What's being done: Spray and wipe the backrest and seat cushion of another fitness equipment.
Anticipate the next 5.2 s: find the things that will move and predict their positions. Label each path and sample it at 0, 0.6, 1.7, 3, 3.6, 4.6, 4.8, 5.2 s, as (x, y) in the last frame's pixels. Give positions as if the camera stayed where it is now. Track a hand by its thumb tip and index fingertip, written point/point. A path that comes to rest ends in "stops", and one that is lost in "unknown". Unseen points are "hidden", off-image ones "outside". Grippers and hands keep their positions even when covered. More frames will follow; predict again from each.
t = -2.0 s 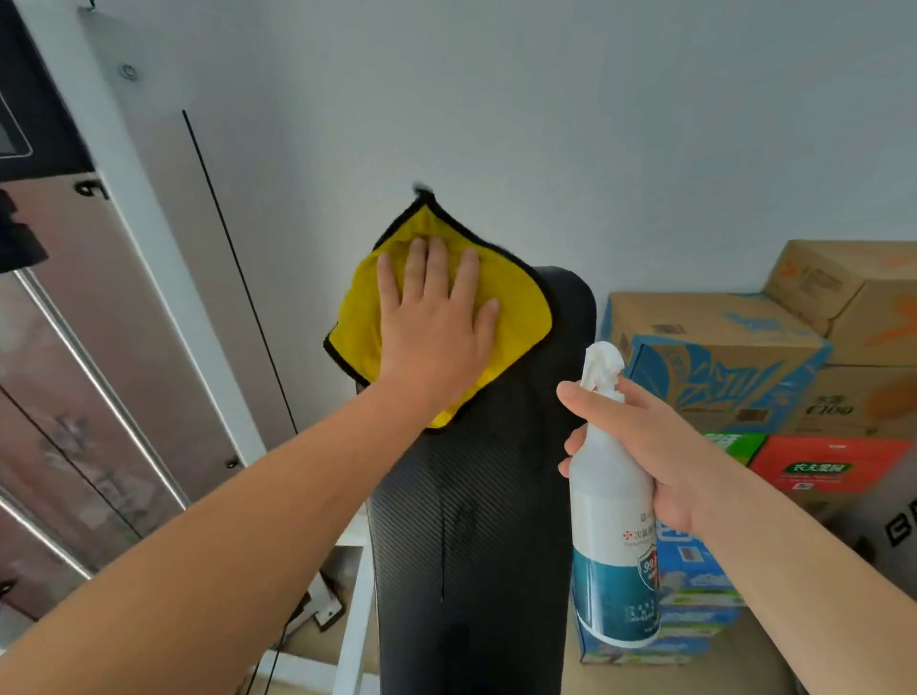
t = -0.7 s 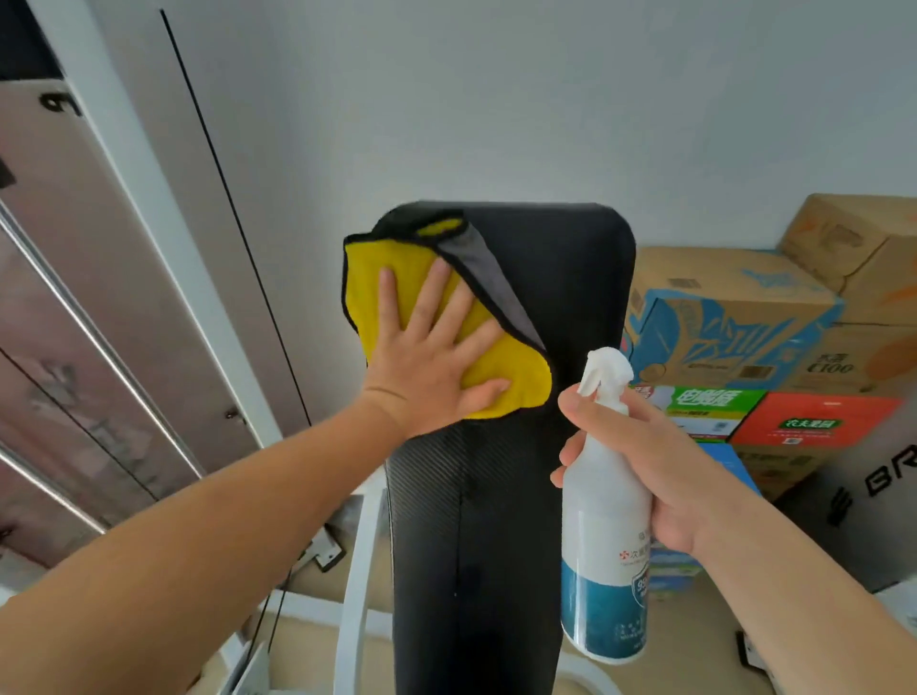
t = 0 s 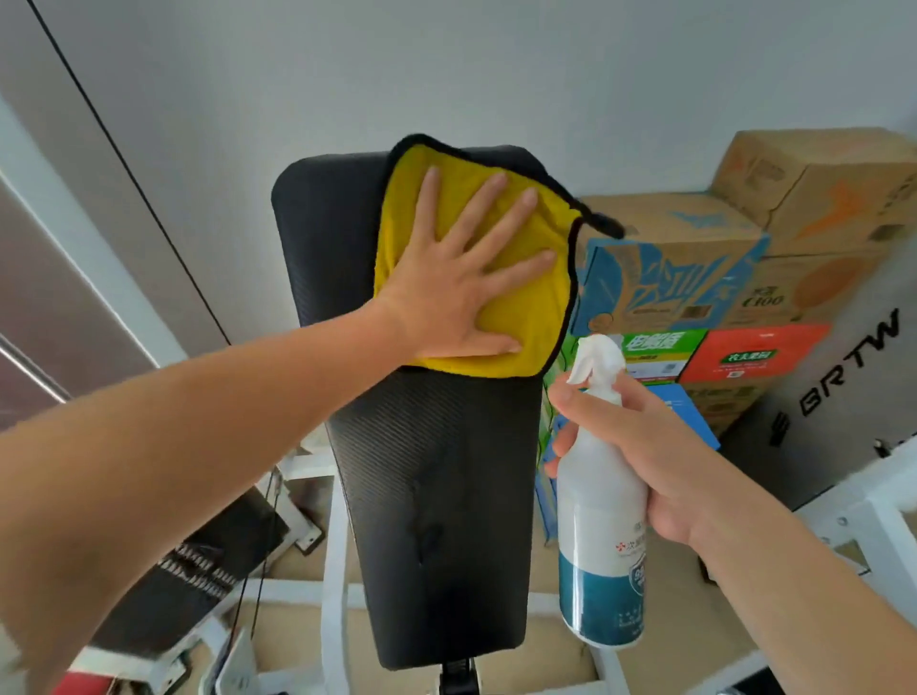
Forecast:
yellow cleaning cloth with black trim: (480, 261) (392, 552) (379, 353) (416, 642) (483, 517) (393, 413) (367, 372) (383, 269)
white and teal spray bottle: (602, 502) (541, 582) (436, 640) outside outside outside (519, 642) (504, 513)
left hand: (523, 339)/(549, 246) (383, 564)/(443, 556) (408, 375)/(410, 330) (411, 658)/(463, 661) (491, 550)/(521, 514) (392, 427)/(423, 380) (375, 385)/(382, 320) (437, 336)/(422, 206)
right hand: (550, 395)/(551, 391) (489, 487)/(500, 481) (397, 550)/(420, 540) (489, 682)/(507, 660) (483, 650)/(502, 637) (468, 592)/(489, 562) (462, 526)/(482, 501) (451, 395)/(478, 388)

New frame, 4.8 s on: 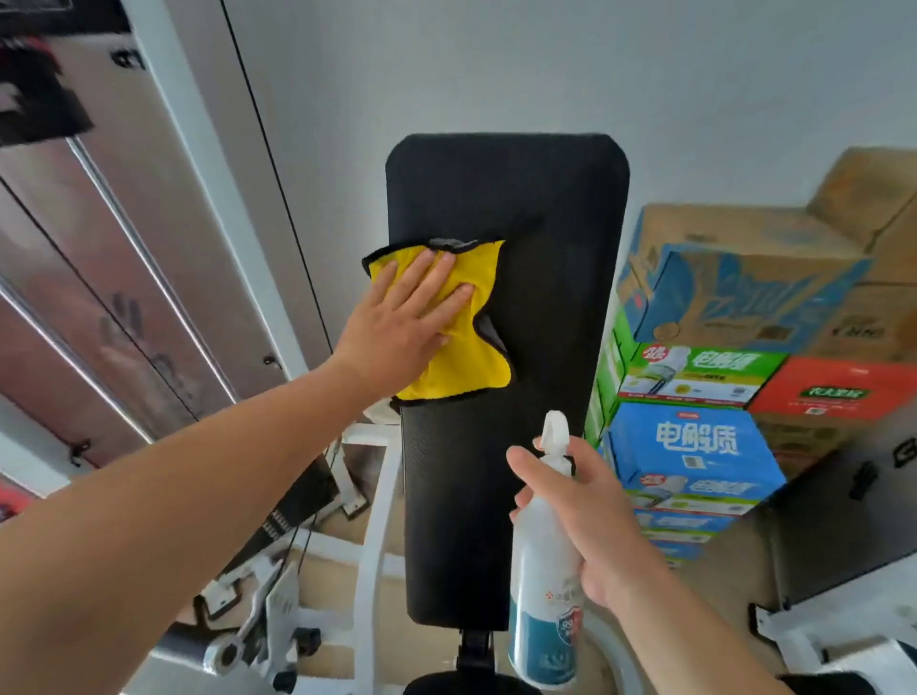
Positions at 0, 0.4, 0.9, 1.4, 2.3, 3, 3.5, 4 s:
yellow cleaning cloth with black trim: (441, 321) (469, 231) (398, 174) (415, 150) (424, 147) (500, 151) (602, 141) (602, 150)
white and teal spray bottle: (546, 562) (548, 444) (529, 266) (559, 232) (567, 243) (624, 257) (686, 327) (696, 325)
left hand: (447, 334)/(461, 277) (507, 295)/(510, 178) (383, 136)/(391, 144) (415, 116)/(415, 136) (435, 104)/(424, 144) (527, 106)/(499, 143) (655, 117)/(609, 156) (627, 94)/(580, 143)
right hand: (508, 451)/(528, 444) (515, 334)/(539, 340) (462, 127)/(485, 168) (494, 103)/(498, 160) (522, 99)/(521, 164) (593, 108)/(568, 161) (664, 209)/(627, 244) (668, 228)/(614, 261)

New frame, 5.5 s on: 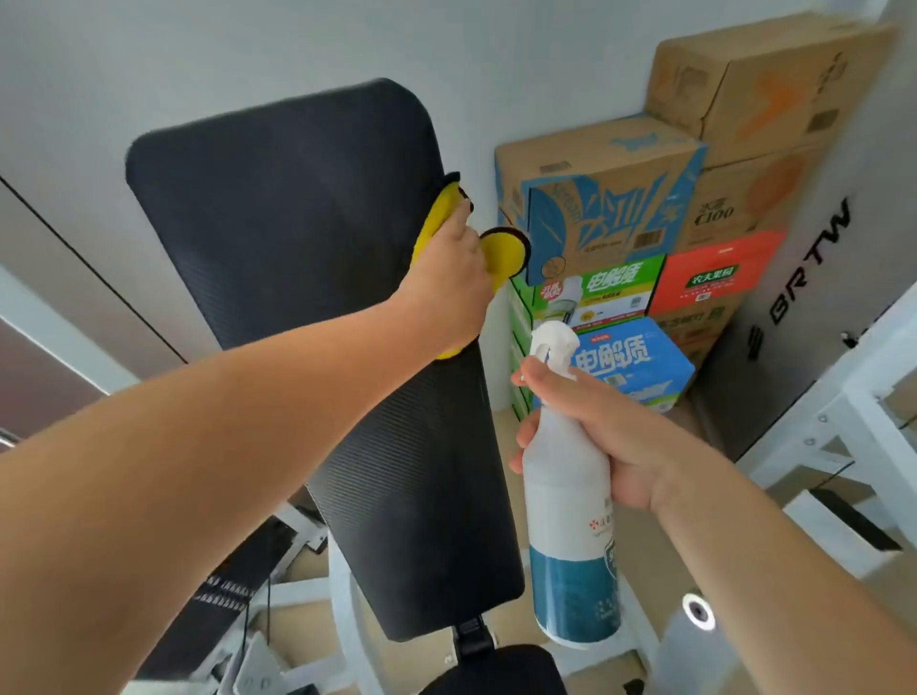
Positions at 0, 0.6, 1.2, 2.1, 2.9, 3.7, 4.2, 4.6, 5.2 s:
yellow cleaning cloth with black trim: (461, 258) (501, 438) (515, 576) outside (128, 177) (225, 370) (377, 616) outside (345, 526)
white and teal spray bottle: (569, 494) (546, 632) (579, 684) (247, 456) (303, 456) (403, 555) outside outside outside
left hand: (472, 294)/(448, 274) (505, 476)/(517, 448) (501, 606)/(510, 588) outside (127, 168)/(118, 121) (228, 369)/(240, 354) (352, 600)/(397, 600) outside (390, 543)/(357, 510)
right hand: (512, 372)/(509, 382) (513, 537)/(527, 537) (540, 592)/(548, 589) (110, 395)/(190, 362) (208, 377)/(258, 353) (338, 472)/(375, 447) (415, 642)/(450, 613) outside/(481, 682) (464, 676)/(484, 645)

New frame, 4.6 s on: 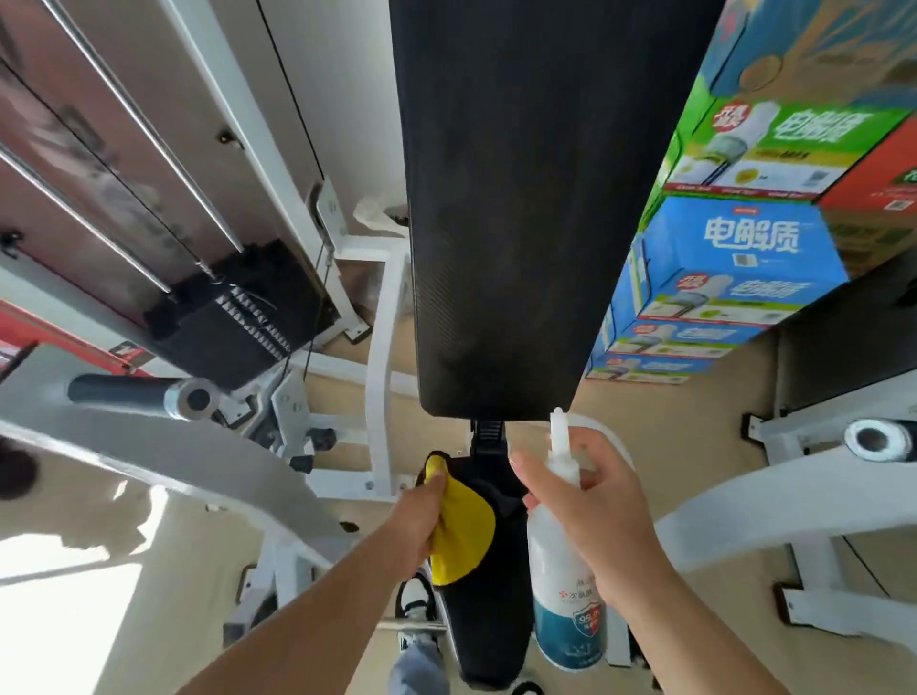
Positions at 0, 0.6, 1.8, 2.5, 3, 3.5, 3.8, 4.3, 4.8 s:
yellow cleaning cloth with black trim: (456, 523) (439, 250) (472, 417) (447, 450) (451, 474) (498, 484) (509, 550) (514, 528) (486, 624)
white and teal spray bottle: (565, 552) (556, 514) (567, 553) (566, 587) (566, 595) (589, 599) (597, 591) (598, 601) (564, 597)
left hand: (434, 461)/(428, 493) (480, 287)/(455, 241) (483, 449)/(500, 438) (442, 436)/(438, 443) (465, 460)/(465, 455) (533, 495)/(541, 467) (551, 574)/(566, 542) (544, 547)/(547, 501) (512, 653)/(519, 587)
right hand: (516, 450)/(543, 437) (522, 430)/(542, 419) (513, 516)/(521, 490) (499, 548)/(507, 534) (512, 564)/(515, 525) (544, 554)/(544, 528) (558, 551)/(559, 515) (558, 562)/(557, 523) (510, 561)/(514, 525)

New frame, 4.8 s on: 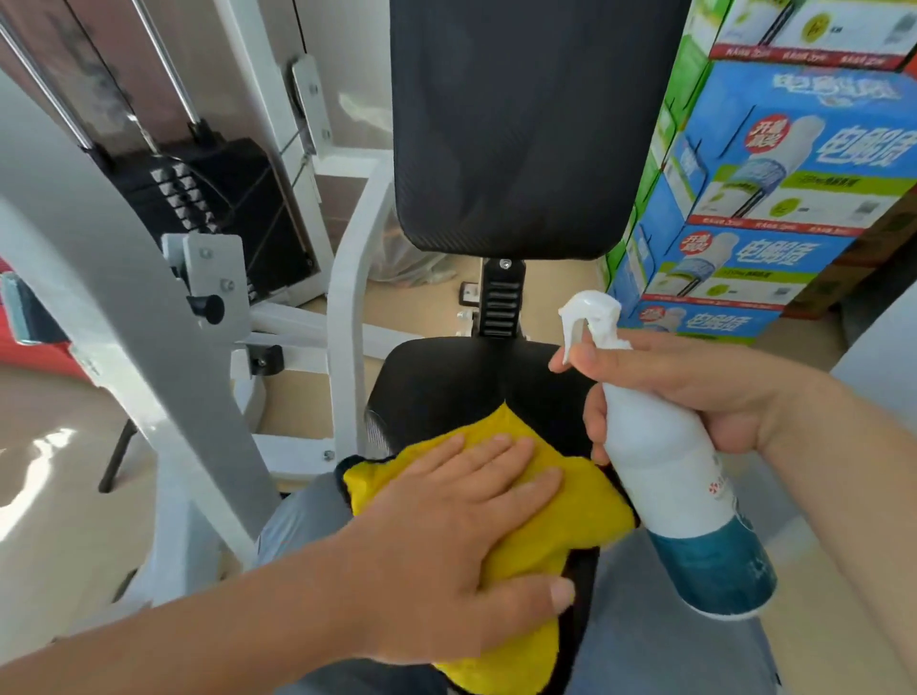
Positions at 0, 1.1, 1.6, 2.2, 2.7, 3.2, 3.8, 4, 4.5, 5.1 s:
yellow cleaning cloth with black trim: (502, 530) (582, 503) (446, 479) (331, 371) (308, 372) (408, 380) (495, 593) (542, 512) (560, 345) outside
white and teal spray bottle: (669, 461) (806, 488) (608, 408) (533, 464) (542, 471) (560, 439) (703, 421) (784, 424) (807, 470) hidden
left hand: (564, 582)/(567, 460) (645, 531)/(610, 534) (437, 427)/(447, 391) (285, 341)/(324, 344) (270, 331)/(303, 332) (404, 360)/(423, 341) (593, 655)/(618, 635) (617, 630)/(567, 612) (582, 350)/(559, 343) outside
right hand: (554, 363)/(550, 366) (717, 356)/(656, 367) (476, 351)/(486, 342) (414, 503)/(422, 480) (403, 477)/(429, 458) (433, 416)/(447, 395) (622, 331)/(616, 328) (710, 322)/(695, 320) (729, 355)/(711, 352) unknown

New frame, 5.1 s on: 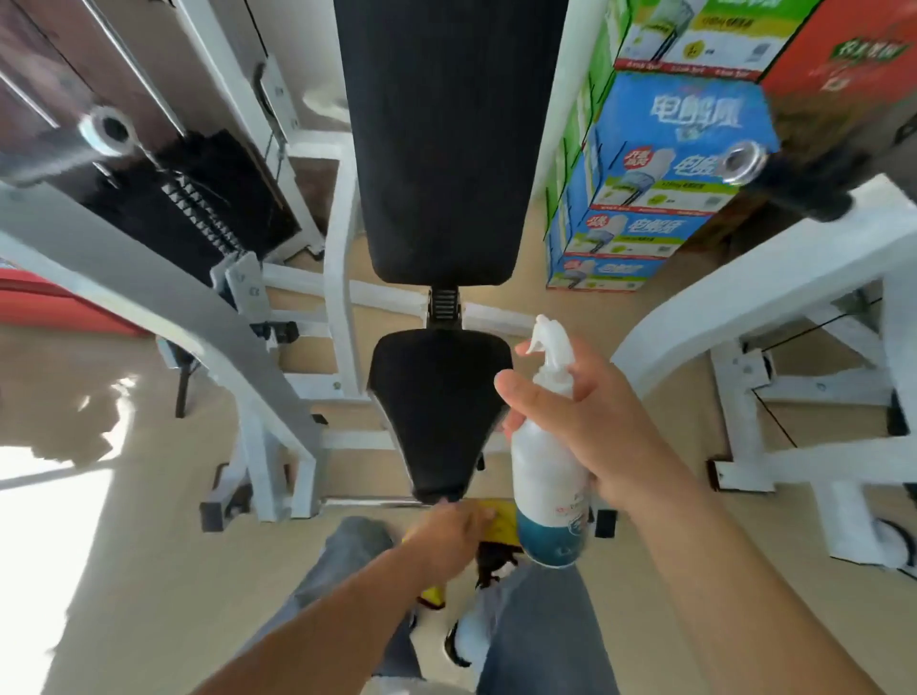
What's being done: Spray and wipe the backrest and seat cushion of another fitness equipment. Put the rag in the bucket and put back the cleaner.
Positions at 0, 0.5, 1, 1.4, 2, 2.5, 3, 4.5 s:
yellow cleaning cloth with black trim: (480, 537) (644, 581) outside outside outside outside outside outside
white and teal spray bottle: (550, 456) outside hidden hidden hidden hidden outside outside
left hand: (482, 507)/(480, 527) (813, 572)/(792, 544) outside unknown
right hand: (502, 378)/(516, 353) outside unknown

